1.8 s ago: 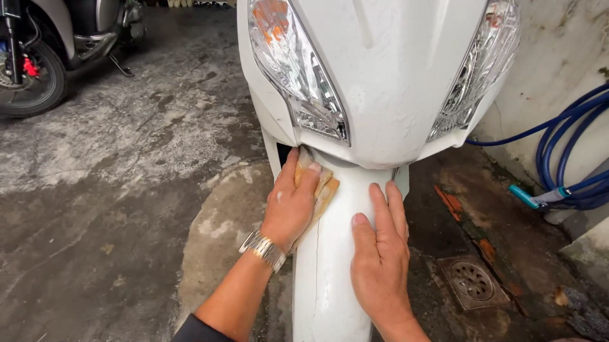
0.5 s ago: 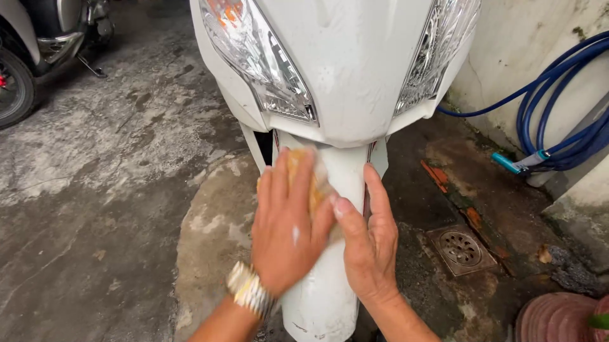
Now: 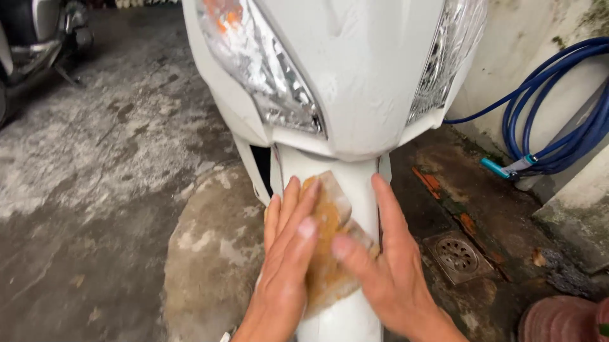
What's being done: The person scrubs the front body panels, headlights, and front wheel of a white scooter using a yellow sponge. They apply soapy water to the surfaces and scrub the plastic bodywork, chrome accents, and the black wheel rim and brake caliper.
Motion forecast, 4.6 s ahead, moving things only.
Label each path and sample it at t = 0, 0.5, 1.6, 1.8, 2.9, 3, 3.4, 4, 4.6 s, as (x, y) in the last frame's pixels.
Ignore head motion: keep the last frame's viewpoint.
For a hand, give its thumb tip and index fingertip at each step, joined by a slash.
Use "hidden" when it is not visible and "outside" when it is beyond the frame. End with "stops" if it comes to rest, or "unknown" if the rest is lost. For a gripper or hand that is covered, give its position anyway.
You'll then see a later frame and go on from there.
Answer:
yellow sponge: (328, 242) (288, 233) (382, 290) (400, 277) (352, 285) (333, 313) outside outside outside
left hand: (306, 222)/(315, 182) (184, 270)/(234, 219) (358, 290)/(322, 240) (377, 299)/(342, 249) unknown
right hand: (342, 238)/(379, 178) (248, 282)/(265, 211) (377, 285)/(386, 244) (397, 273)/(403, 235) (350, 283)/(358, 257) (327, 307)/(338, 278) outside outside outside

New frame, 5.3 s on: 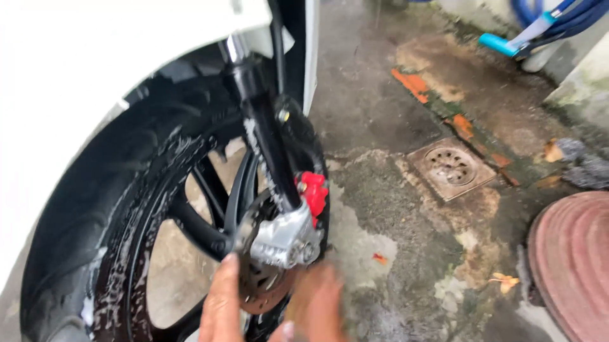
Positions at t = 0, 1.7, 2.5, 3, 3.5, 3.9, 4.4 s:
yellow sponge: (303, 304) (275, 172) (312, 174) (327, 218) (330, 217) (332, 206) (317, 259)
left hand: (292, 315)/(235, 254) (286, 262)/(280, 241) (297, 280)/(290, 240) (301, 270)/(270, 230) (301, 262)/(283, 228) stops
right hand: (306, 287)/(306, 271) (286, 141)/(296, 122) (327, 158)/(324, 152) (342, 198)/(334, 199) (341, 197)/(330, 202) (339, 175)/(336, 167) (322, 240)/(319, 230)

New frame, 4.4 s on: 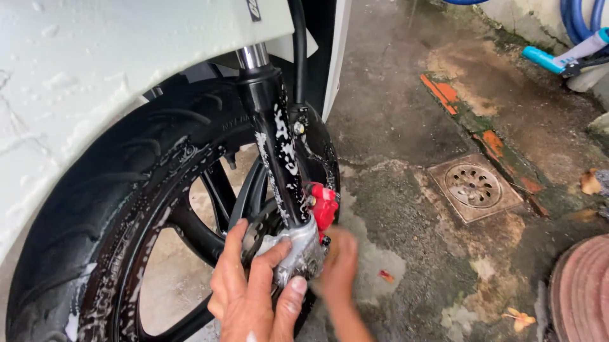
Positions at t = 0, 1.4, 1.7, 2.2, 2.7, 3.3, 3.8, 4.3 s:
yellow sponge: (322, 271) (160, 280) outside (300, 267) (319, 266) (304, 284) (311, 281) (311, 272)
left hand: (302, 284)/(290, 245) outside/(149, 331) outside/(171, 318) outside/(223, 325) outside/(225, 289) (248, 318)/(228, 260) (250, 299)/(230, 239) (246, 299)/(229, 237)
right hand: (328, 251)/(327, 240) (158, 298)/(169, 268) (148, 317)/(141, 288) (319, 253)/(328, 233) (336, 249)/(340, 237) (332, 248)/(329, 241) (332, 237)/(326, 234) (329, 233)/(329, 227)

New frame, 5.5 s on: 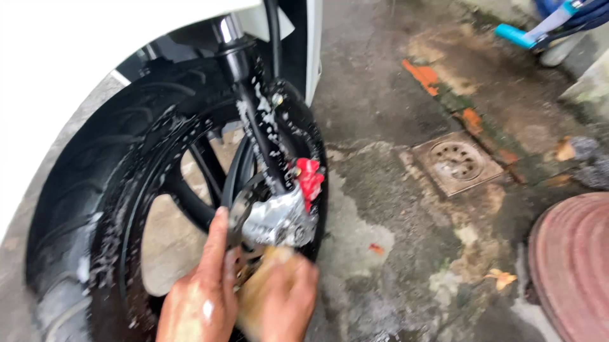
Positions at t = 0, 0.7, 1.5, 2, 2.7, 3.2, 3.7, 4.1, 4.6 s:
yellow sponge: (265, 285) (276, 285) (270, 289) (261, 289) (268, 293) (293, 277) (268, 309) (250, 319) (283, 180)
left hand: (232, 262)/(217, 211) (227, 269)/(216, 216) (225, 266)/(213, 217) (228, 266)/(214, 216) (230, 269)/(215, 217) (232, 264)/(217, 215) (228, 261)/(216, 211) (222, 265)/(215, 214) (227, 268)/(220, 234)
right hand: (273, 270)/(280, 264) (300, 258)/(293, 265) (290, 261)/(288, 265) (274, 264)/(277, 257) (295, 269)/(291, 268) (321, 247)/(313, 246) (277, 291)/(277, 294) (256, 307)/(250, 314) (295, 154)/(305, 142)

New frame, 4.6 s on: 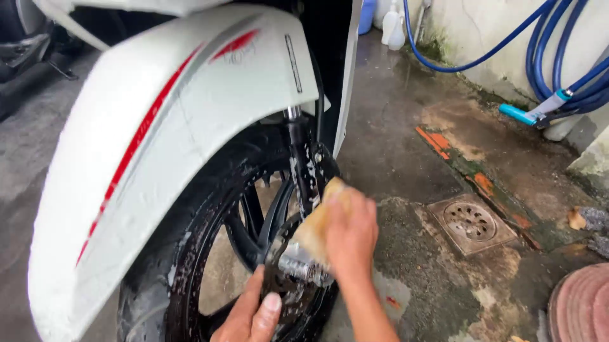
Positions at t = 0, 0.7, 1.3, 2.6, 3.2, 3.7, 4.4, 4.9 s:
yellow sponge: (322, 223) (314, 195) (217, 233) outside outside outside outside outside
left hand: (272, 295)/(263, 266) (297, 316)/(264, 272) (173, 329)/(148, 282) (198, 330)/(182, 281) (223, 331)/(205, 284) outside/(208, 298) (230, 335)/(205, 292) (199, 320)/(183, 272)
right hand: (334, 202)/(340, 193) (340, 170)/(342, 167) (234, 209)/(247, 194) (199, 332)/(209, 324) outside/(257, 341) outside/(273, 341) (298, 340)/(289, 330) outside/(213, 341)

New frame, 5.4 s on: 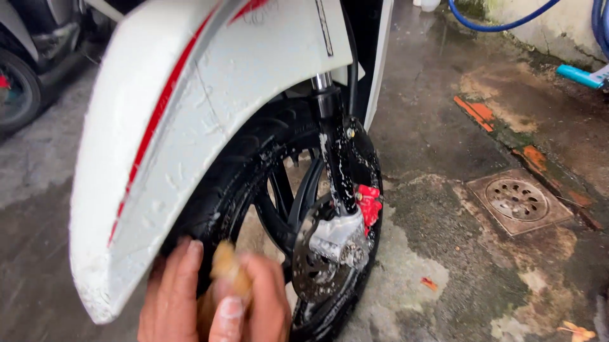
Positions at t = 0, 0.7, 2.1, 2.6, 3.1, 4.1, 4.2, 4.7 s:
yellow sponge: (228, 273) (230, 202) (299, 174) (260, 0) outside hidden outside hidden
left hand: (223, 299)/(191, 247) (210, 287)/(185, 244) unknown
right hand: (234, 277)/(232, 249) (255, 170)/(267, 150) (303, 156)/(313, 135) outside unknown

